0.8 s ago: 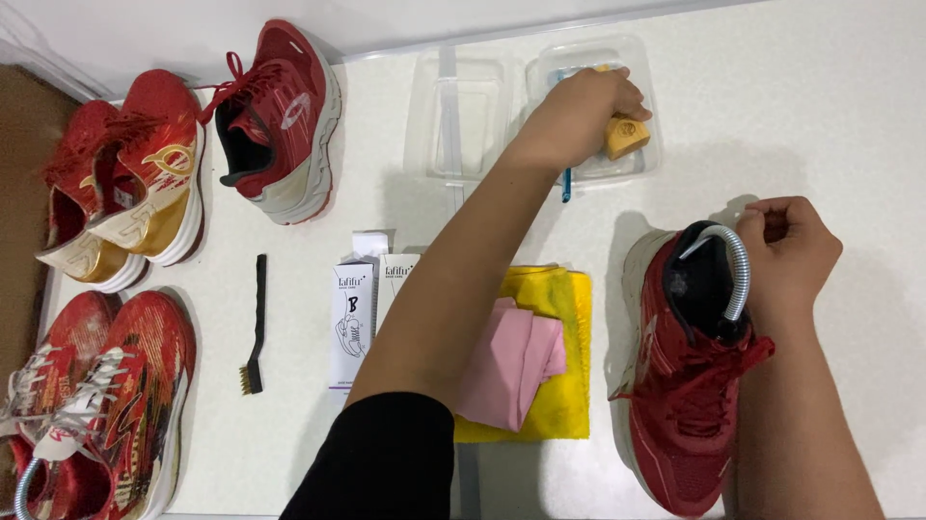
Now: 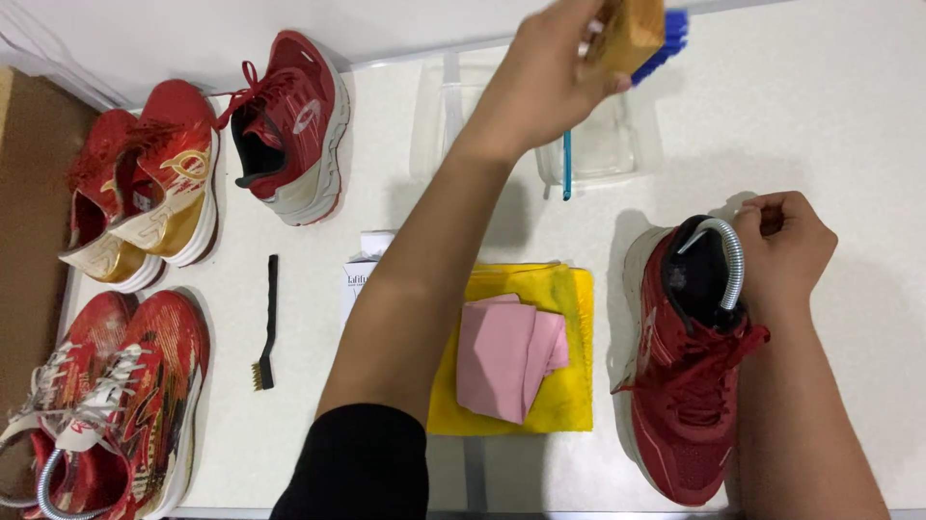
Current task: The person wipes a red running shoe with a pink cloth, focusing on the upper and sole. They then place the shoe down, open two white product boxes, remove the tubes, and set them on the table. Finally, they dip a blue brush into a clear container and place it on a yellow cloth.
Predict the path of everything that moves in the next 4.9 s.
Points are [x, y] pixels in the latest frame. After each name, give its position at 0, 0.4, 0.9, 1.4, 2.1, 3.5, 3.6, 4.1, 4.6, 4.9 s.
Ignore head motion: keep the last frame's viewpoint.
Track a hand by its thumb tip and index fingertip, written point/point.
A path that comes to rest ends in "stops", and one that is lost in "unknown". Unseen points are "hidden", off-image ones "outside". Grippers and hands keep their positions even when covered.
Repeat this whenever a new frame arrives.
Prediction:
wooden brush with blue bristles: [641, 39] [609, 76] [623, 71] [626, 74] [492, 290] [406, 456] [401, 452] [407, 441] [406, 440] [407, 432]
pink cloth: [508, 357] [508, 357] [508, 357] [508, 357] [508, 357] [508, 357] [498, 353] [511, 330] [583, 310] [533, 347]
left hand: [621, 85]/[617, 29] [601, 108]/[589, 57] [599, 114]/[606, 50] [604, 102]/[620, 43] [491, 330]/[463, 278] [373, 464]/[372, 430] [368, 459]/[374, 424] [372, 446]/[379, 420] stops
right hand: [756, 212]/[745, 209] [755, 211]/[746, 211] [754, 211]/[747, 209] [755, 213]/[746, 210] [751, 209]/[744, 205] [604, 357]/[596, 312] [446, 409]/[451, 335] [489, 359]/[477, 313] [588, 333]/[583, 298] [475, 417]/[492, 343]

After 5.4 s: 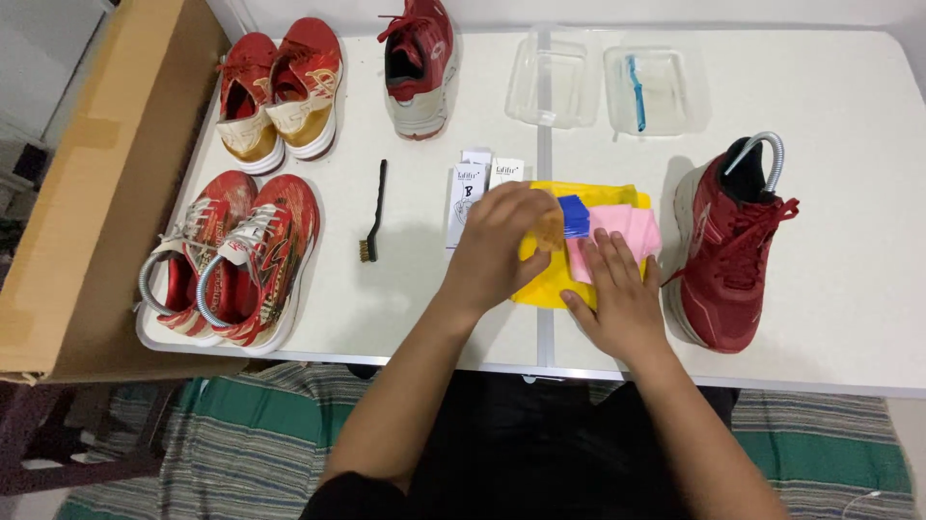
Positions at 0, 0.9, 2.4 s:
wooden brush with blue bristles: [560, 222] hidden [548, 241]
light blue toothbrush: [638, 92] [638, 92] [622, 80]
left hand: [547, 245]/[555, 206] [586, 232]/[592, 196] [577, 108]/[586, 110]

